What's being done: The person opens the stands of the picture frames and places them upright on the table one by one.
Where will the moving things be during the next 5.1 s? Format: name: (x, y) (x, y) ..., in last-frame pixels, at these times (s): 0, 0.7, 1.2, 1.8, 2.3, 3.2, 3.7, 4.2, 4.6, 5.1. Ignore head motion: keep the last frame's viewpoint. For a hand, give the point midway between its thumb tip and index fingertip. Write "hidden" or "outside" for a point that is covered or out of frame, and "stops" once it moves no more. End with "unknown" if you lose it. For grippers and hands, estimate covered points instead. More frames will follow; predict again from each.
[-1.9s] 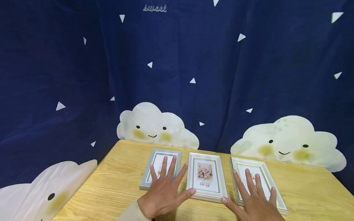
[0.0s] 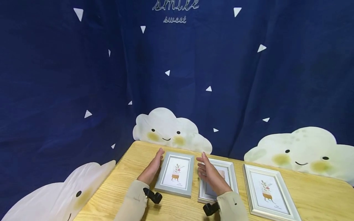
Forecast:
left hand: (165, 150) (165, 152) (164, 149) (161, 146) (160, 144) (159, 140) (162, 148) (161, 148) (162, 148) (162, 151)
right hand: (201, 156) (198, 156) (200, 154) (199, 153) (200, 154) (203, 152) (203, 154) (196, 163) (191, 167) (188, 172)

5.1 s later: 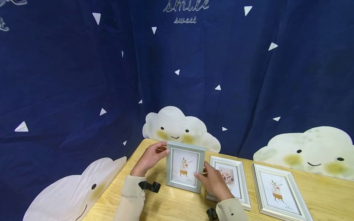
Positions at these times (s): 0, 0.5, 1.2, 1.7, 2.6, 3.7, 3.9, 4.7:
blue-gray picture frame: (185, 167) (184, 167) (184, 166) (185, 162) (191, 163) (197, 164) stops
left hand: (172, 149) (171, 166) (172, 165) (171, 164) (177, 169) (179, 180) (180, 180) (174, 177)
right hand: (197, 169) (197, 170) (198, 167) (199, 162) (204, 155) (208, 152) stops

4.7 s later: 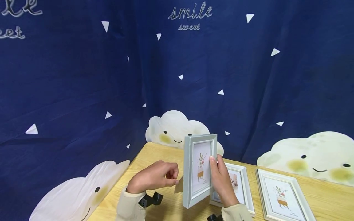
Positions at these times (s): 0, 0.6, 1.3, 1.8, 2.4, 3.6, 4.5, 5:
blue-gray picture frame: (201, 168) (200, 168) (200, 168) (199, 168) (197, 170) (190, 174) (187, 181) (184, 180)
left hand: (177, 181) (175, 177) (174, 173) (173, 173) (179, 150) (176, 163) (172, 169) (168, 169)
right hand: (211, 155) (211, 156) (211, 156) (210, 156) (209, 157) (202, 161) (198, 167) (197, 167)

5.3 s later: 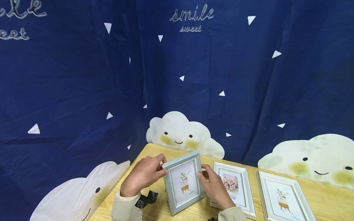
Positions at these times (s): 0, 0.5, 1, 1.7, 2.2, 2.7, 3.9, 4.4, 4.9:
blue-gray picture frame: (184, 182) (184, 183) (184, 182) (185, 177) (184, 175) (185, 172) stops
left hand: (168, 169) (164, 162) (171, 165) (175, 160) (177, 153) (179, 150) (179, 153) (184, 153) (207, 164)
right hand: (199, 169) (202, 165) (203, 162) (204, 163) (204, 164) (205, 164) (203, 165) (214, 166) (236, 169)

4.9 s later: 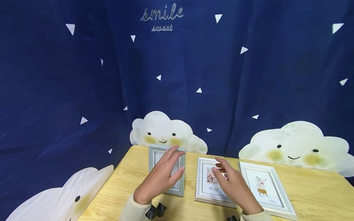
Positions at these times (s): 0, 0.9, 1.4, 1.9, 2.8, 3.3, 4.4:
white picture frame with pink flower photo: (214, 180) (214, 180) (214, 180) (214, 180) (217, 177) (218, 175) (220, 172)
left hand: (186, 160) (210, 156) (208, 160) (204, 160) (206, 157) (207, 156) (206, 151)
right hand: (214, 162) (232, 160) (231, 160) (228, 163) (235, 158) (238, 156) (242, 154)

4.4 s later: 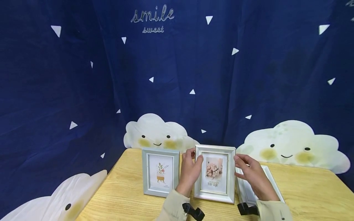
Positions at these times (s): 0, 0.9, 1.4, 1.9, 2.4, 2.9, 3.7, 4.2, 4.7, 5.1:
white picture frame with pink flower photo: (215, 173) (215, 173) (215, 175) (215, 176) (216, 176) (215, 171) (216, 157) (219, 157) (222, 160) (225, 163)
left hand: (200, 153) (200, 157) (199, 165) (198, 171) (199, 173) (197, 165) (195, 151) (197, 151) (199, 155) (202, 157)
right hand: (236, 155) (237, 160) (237, 166) (233, 172) (234, 172) (238, 166) (236, 150) (237, 148) stops

